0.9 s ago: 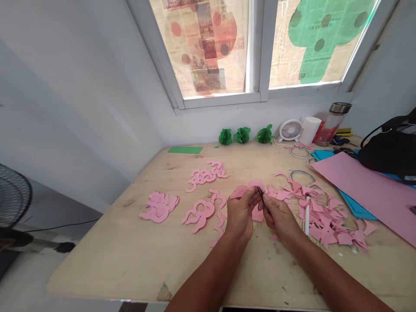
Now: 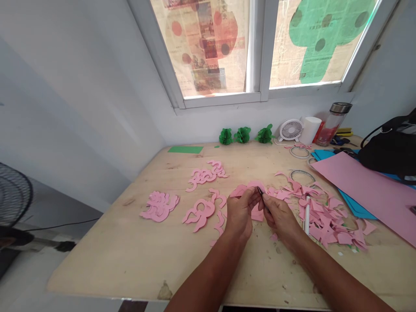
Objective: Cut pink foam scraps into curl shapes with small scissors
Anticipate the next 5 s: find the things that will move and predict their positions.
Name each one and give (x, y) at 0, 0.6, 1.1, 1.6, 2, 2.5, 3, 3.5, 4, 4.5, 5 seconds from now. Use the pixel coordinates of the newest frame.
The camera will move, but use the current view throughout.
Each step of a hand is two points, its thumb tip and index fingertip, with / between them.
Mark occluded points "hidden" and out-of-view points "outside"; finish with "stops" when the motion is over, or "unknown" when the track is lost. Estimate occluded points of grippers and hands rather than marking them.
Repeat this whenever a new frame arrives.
small black thread-snip scissors: (264, 200) (263, 200) (264, 200) (264, 200) (269, 198) (277, 191) (278, 194) (278, 193) (280, 192) (267, 199) (265, 199)
wavy pink foam piece: (243, 190) (243, 190) (243, 190) (243, 190) (242, 190) (245, 190) (255, 189) (259, 182) (263, 181) (260, 181) (262, 183)
left hand: (257, 188)/(258, 192) (257, 187)/(259, 191) (257, 188)/(259, 192) (256, 188)/(258, 191) (254, 188)/(256, 188) (258, 190)/(260, 195) (265, 196)/(263, 182) (261, 190)/(258, 192) (264, 193)/(262, 195) (257, 192)/(257, 195) (253, 188)/(251, 188)
right hand: (264, 195)/(262, 210) (263, 194)/(262, 210) (264, 194)/(262, 209) (263, 195)/(263, 211) (271, 191)/(264, 204) (269, 192)/(273, 202) (271, 196)/(278, 205) (270, 193)/(271, 202) (268, 193)/(272, 198) (265, 196)/(262, 209) (263, 198)/(261, 211)

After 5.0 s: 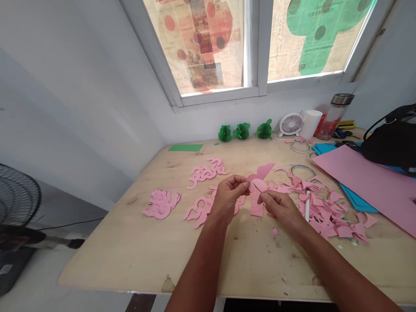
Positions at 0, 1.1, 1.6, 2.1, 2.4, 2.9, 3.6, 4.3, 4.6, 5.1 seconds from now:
small black thread-snip scissors: (263, 195) (264, 194) (264, 194) (267, 190) (269, 188) (277, 187) (293, 189) (295, 188) (295, 188) (288, 183)
wavy pink foam piece: (260, 179) (263, 178) (263, 176) (263, 176) (259, 177) (228, 177) hidden hidden hidden hidden
rectangular pink foam strip: hidden hidden hidden hidden hidden (263, 189) (263, 189) (264, 188) (265, 189) (268, 183)
left hand: (250, 184)/(249, 184) (255, 184)/(254, 185) (256, 184)/(255, 184) (256, 185)/(255, 184) (253, 184)/(251, 183) (224, 187)/(219, 180) (256, 193)/(254, 187) (263, 193)/(258, 182) (260, 189)/(261, 180) (265, 176)/(258, 168)
right hand: (261, 194)/(260, 207) (261, 194)/(262, 205) (261, 194)/(263, 205) (265, 190)/(265, 202) (269, 186)/(267, 198) (276, 183)/(272, 193) (295, 176)/(285, 185) (299, 177)/(287, 185) (299, 177)/(288, 185) (278, 182)/(276, 186)

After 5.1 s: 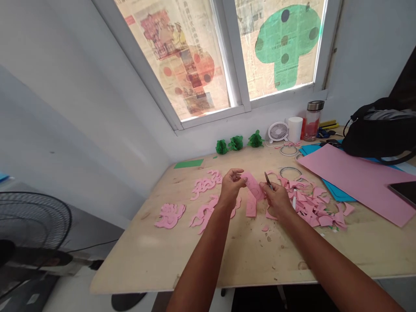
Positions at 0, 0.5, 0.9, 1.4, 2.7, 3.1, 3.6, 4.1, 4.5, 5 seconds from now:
small black thread-snip scissors: (269, 183) (265, 183) (263, 189) (256, 195) stops
rectangular pink foam strip: (252, 185) (247, 183) (238, 178) (236, 179) (235, 183) stops
left hand: (248, 179)/(244, 173) (253, 190)/(251, 196) (246, 180)/(244, 183) (246, 181)/(246, 184) (245, 181)/(248, 185) (243, 180)/(249, 187) (244, 180)/(249, 188) (242, 180)/(248, 188) (246, 182)/(248, 188) (246, 181)/(248, 188)
right hand: (260, 183)/(261, 187) (255, 185)/(260, 190) (262, 180)/(257, 188) (255, 185)/(255, 200) (253, 186)/(255, 203) stops

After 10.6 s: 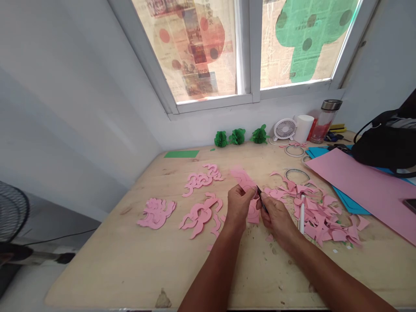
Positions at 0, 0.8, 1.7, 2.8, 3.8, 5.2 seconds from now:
small black thread-snip scissors: (262, 200) (262, 200) (274, 191) (273, 191) (264, 200) (264, 200)
rectangular pink foam strip: (244, 179) (247, 180) (253, 184) (261, 184) (256, 181) (256, 180)
left hand: (259, 188)/(255, 195) (260, 190)/(257, 198) (266, 194)/(262, 201) (259, 187)/(257, 195) (256, 184)/(256, 192) (256, 184)/(254, 194)
right hand: (262, 193)/(259, 208) (264, 192)/(259, 207) (265, 192)/(270, 201) (263, 192)/(267, 200) (265, 192)/(259, 206) (264, 193)/(259, 205)

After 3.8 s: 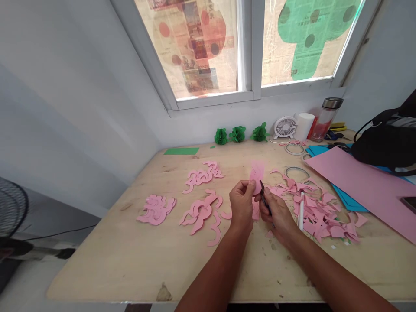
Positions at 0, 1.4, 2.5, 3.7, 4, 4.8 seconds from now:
small black thread-snip scissors: (265, 197) (264, 196) (262, 196) (265, 196) (274, 187) (276, 187)
rectangular pink foam strip: (257, 178) (257, 177) (256, 178) (255, 178) (258, 178) (261, 196)
left hand: (257, 181)/(256, 189) (256, 181)/(254, 191) (256, 182)/(254, 190) (254, 182)/(252, 186) (254, 182)/(252, 187) (262, 190)/(257, 197)
right hand: (265, 189)/(260, 203) (264, 190)/(259, 202) (262, 190)/(259, 204) (264, 188)/(260, 200) (265, 188)/(266, 195) (265, 190)/(269, 193)

